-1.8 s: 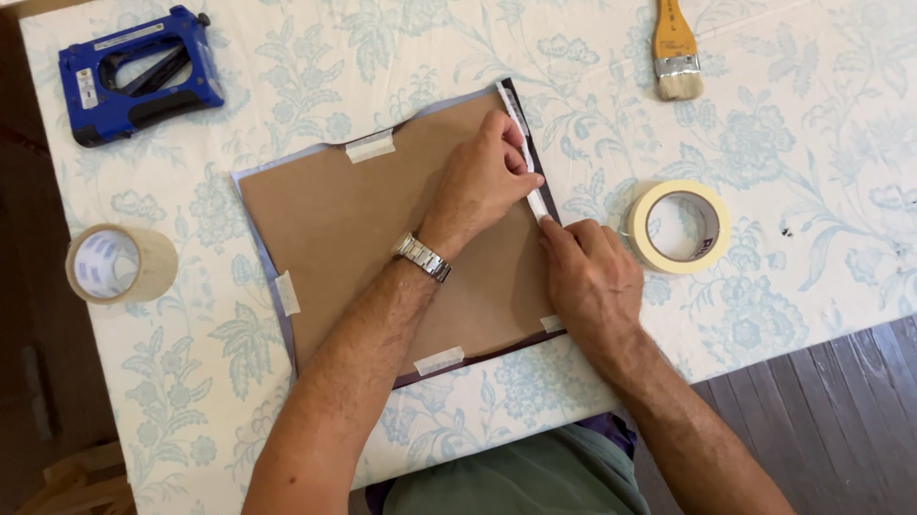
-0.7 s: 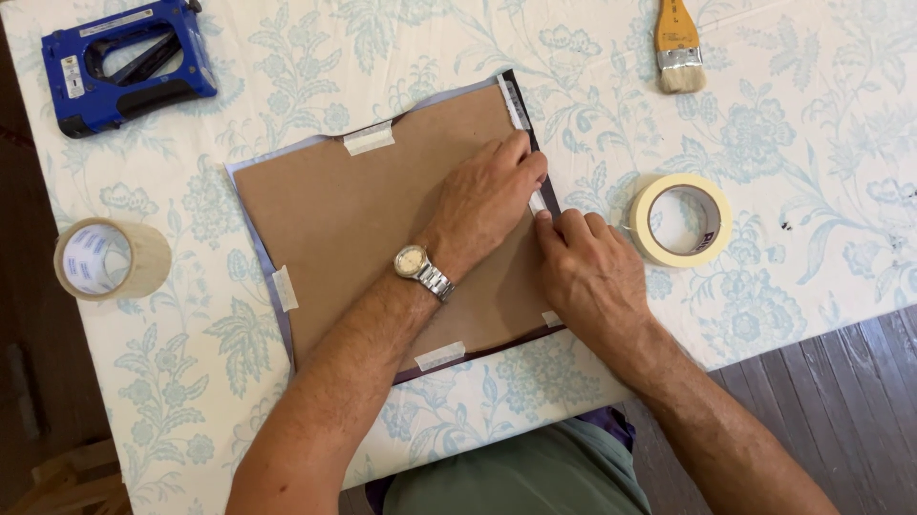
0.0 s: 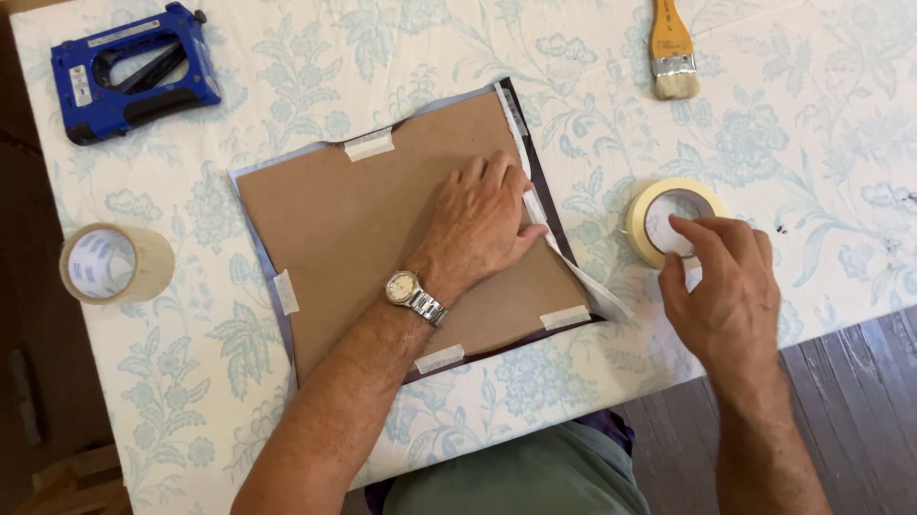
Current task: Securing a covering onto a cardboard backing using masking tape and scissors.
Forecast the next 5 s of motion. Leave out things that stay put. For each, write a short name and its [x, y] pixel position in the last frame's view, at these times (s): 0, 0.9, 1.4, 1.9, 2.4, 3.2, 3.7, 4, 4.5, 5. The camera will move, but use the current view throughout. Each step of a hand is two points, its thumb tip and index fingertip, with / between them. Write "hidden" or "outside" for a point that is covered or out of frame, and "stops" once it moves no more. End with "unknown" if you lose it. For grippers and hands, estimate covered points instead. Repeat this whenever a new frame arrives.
cream masking tape roll: [676, 223] [607, 308] [620, 422] [735, 237] stops
short strip of masking tape: hidden hidden [378, 240] [528, 232] [542, 217] [538, 206] [529, 207] [524, 207] [522, 195] [526, 208]
left hand: [543, 231]/[520, 192] [609, 347]/[598, 344] [369, 228]/[337, 244] [518, 220]/[497, 172] [549, 201]/[537, 160] [518, 170]/[546, 154] [522, 190]/[540, 167] [527, 204]/[514, 167] [517, 195]/[505, 163] [487, 210]/[484, 184]
right hand: [677, 256]/[677, 221] [605, 338]/[593, 292] [570, 498]/[566, 501] [615, 262]/[636, 230] [554, 210]/[559, 225] [544, 212]/[548, 221] [529, 216]/[543, 229] [521, 228]/[533, 247] [521, 205]/[554, 199] [497, 179]/[537, 163]

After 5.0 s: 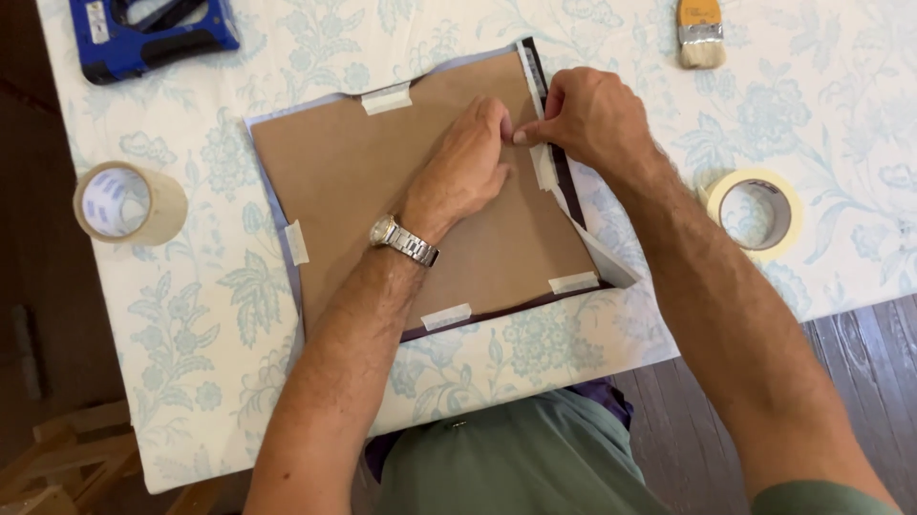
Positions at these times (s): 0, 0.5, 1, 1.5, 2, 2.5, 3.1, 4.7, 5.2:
left hand: [505, 169]/[504, 140] [524, 156]/[527, 156] [519, 194]/[539, 207] [324, 291]/[327, 273] [318, 359]/[289, 350] [318, 365]/[311, 373] [322, 372]/[302, 371] [322, 366]/[319, 379] [316, 357]/[305, 365]
right hand: [517, 139]/[558, 124] [560, 198]/[600, 174] [728, 246]/[761, 227] [644, 282]/[671, 253] [566, 295]/[586, 299] [558, 298]/[577, 297] [436, 353]/[431, 342] outside unknown

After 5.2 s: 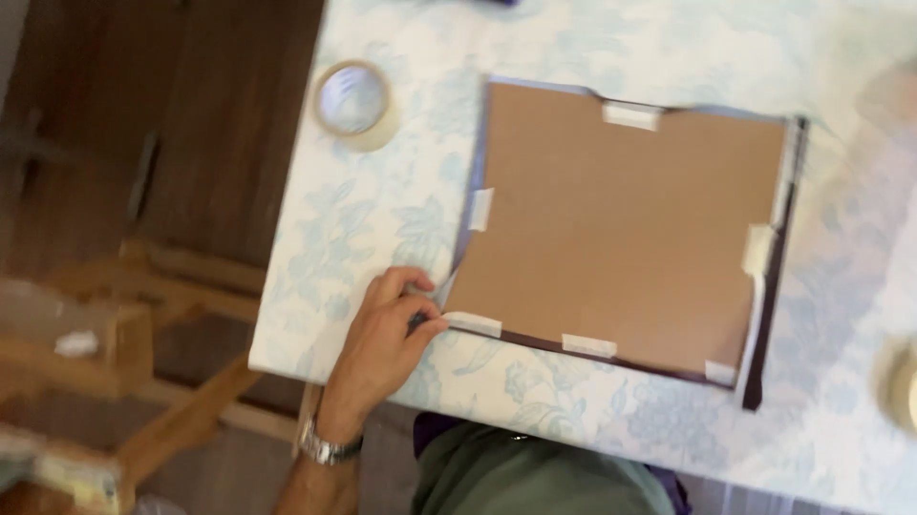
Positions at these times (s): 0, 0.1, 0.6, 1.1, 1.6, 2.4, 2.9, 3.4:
blue-handled scissors: [891, 30] [861, 55] [707, 184] [596, 253] [571, 253] [478, 295] [459, 299] [459, 306]

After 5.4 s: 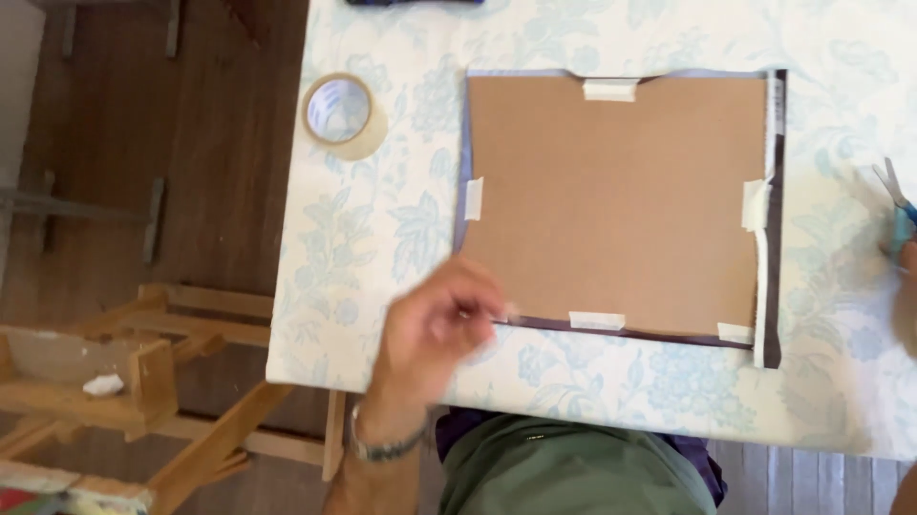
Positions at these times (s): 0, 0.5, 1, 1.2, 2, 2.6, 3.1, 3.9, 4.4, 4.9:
cream masking tape roll: hidden outside outside outside outside [829, 321] [714, 355] [674, 500] outside outside
short strip of masking tape: hidden hidden hidden hidden hidden hidden hidden hidden [540, 365] [553, 394]
right hand: [904, 241]/[885, 234] [904, 243]/outside [901, 239]/outside [908, 238]/[912, 233] [806, 354]/[811, 355] [843, 391]/[860, 365] [724, 399]/[720, 327] outside [759, 374]/[789, 336] [569, 394]/[570, 396]

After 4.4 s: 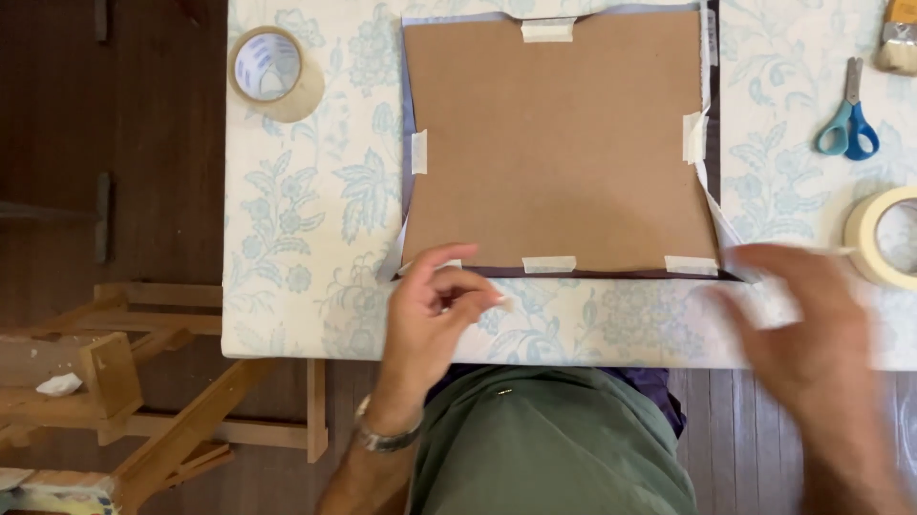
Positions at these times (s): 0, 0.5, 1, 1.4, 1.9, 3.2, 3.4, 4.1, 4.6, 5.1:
cardboard backing with covering: [555, 146] [555, 146] [555, 146] [555, 146] [555, 146] [546, 156] [537, 161] [566, 148] [593, 97] [573, 107]
short strip of masking tape: [504, 302] [521, 332] [501, 279] [497, 276] [568, 199] [591, 280] [590, 289] [573, 326] [862, 145] [819, 128]
left hand: [494, 294]/[474, 253] [515, 328]/[501, 287] [488, 279]/[484, 269] [484, 274]/[470, 235] [400, 94]/[404, 81] [532, 13]/[511, 34] [529, 4]/[496, 22] outside [428, 136]/[416, 123] [547, 317]/[536, 292]
right hand: [714, 293]/[738, 253] [536, 331]/[538, 332] [521, 283]/[533, 282] [520, 277]/[534, 275] [563, 290]/[583, 206] [605, 333]/[598, 282] [602, 340]/[597, 289] [602, 353]/[577, 317] [865, 225]/[859, 170] unknown

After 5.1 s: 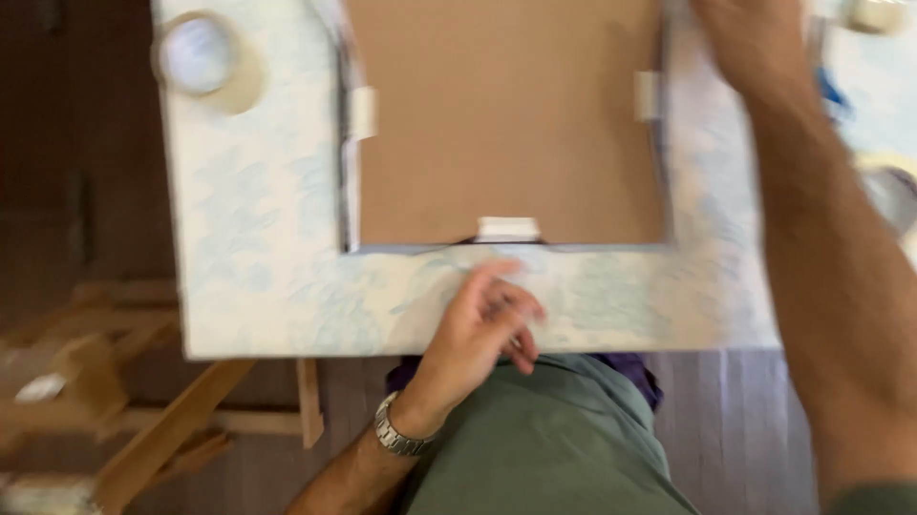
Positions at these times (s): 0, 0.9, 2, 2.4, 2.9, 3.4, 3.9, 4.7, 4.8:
cardboard backing with covering: [532, 83] [508, 98] stops
short strip of masking tape: [797, 94] [737, 69] [446, 144] [386, 96] [395, 107] [389, 121] [353, 190] [367, 176] [378, 205]
left hand: [519, 303]/[510, 277] [386, 260]/[368, 231] [359, 252]/[371, 246] [357, 244]/[364, 256] [368, 241]/[360, 250] [371, 243]/[360, 250] [379, 252]/[371, 247] [370, 243]/[360, 253] [372, 244]/[360, 254]

